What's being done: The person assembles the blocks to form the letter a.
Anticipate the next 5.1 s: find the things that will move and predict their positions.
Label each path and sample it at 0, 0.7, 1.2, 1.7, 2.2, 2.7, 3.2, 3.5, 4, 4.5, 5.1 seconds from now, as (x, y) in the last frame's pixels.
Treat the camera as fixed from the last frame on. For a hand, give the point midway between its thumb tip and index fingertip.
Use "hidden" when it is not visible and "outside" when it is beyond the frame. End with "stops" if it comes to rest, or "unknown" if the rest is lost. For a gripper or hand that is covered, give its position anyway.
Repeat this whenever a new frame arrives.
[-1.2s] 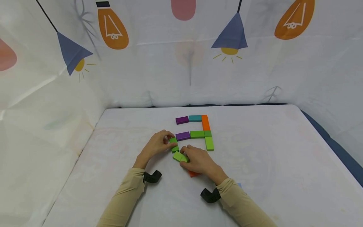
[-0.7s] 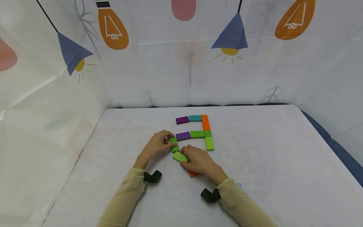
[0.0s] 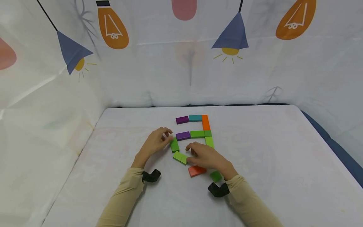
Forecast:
red-orange rectangular block: (197, 171) (197, 171) (196, 172) (197, 171) (197, 169) (199, 167) (200, 164) (200, 163) (199, 162) stops
left hand: (172, 137) (185, 156) (184, 164) (184, 165) unknown
right hand: (187, 159) (195, 170) (197, 175) (197, 174) (197, 171) (199, 170) (200, 167) (200, 166) (200, 165) (200, 164) (200, 162)

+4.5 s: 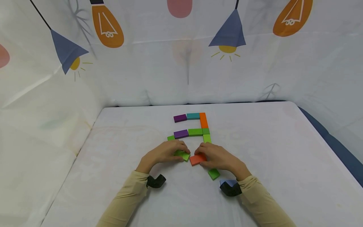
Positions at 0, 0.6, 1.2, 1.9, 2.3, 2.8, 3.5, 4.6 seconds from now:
left hand: (186, 160) (186, 159) (186, 160) (186, 160) (186, 160) (189, 155) (198, 158) (198, 161)
right hand: (198, 162) (198, 160) (198, 159) (198, 159) (198, 159) (204, 160) (214, 175) (215, 177)

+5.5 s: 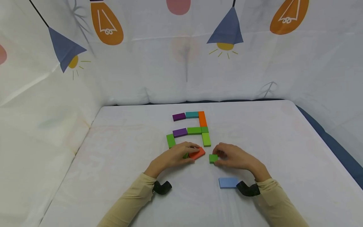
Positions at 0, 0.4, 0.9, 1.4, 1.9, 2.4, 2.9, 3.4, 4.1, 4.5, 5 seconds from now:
small green square block: (214, 159) (214, 153) (211, 151) stops
right hand: (216, 161) (216, 156) (213, 154) (211, 154) (210, 150) stops

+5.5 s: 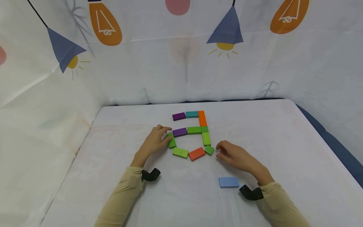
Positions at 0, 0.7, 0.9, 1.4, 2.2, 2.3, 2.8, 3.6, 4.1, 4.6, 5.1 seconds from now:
light blue rectangular block: (229, 182) (229, 182) (229, 182) (228, 181) (227, 179) (226, 178) (224, 170) (223, 163) (223, 161) (221, 159) (221, 157)
right hand: (219, 156) (221, 177) (221, 179) (224, 186) (222, 183) (223, 181) (221, 172) (220, 165) (220, 162) (219, 160) (218, 159)

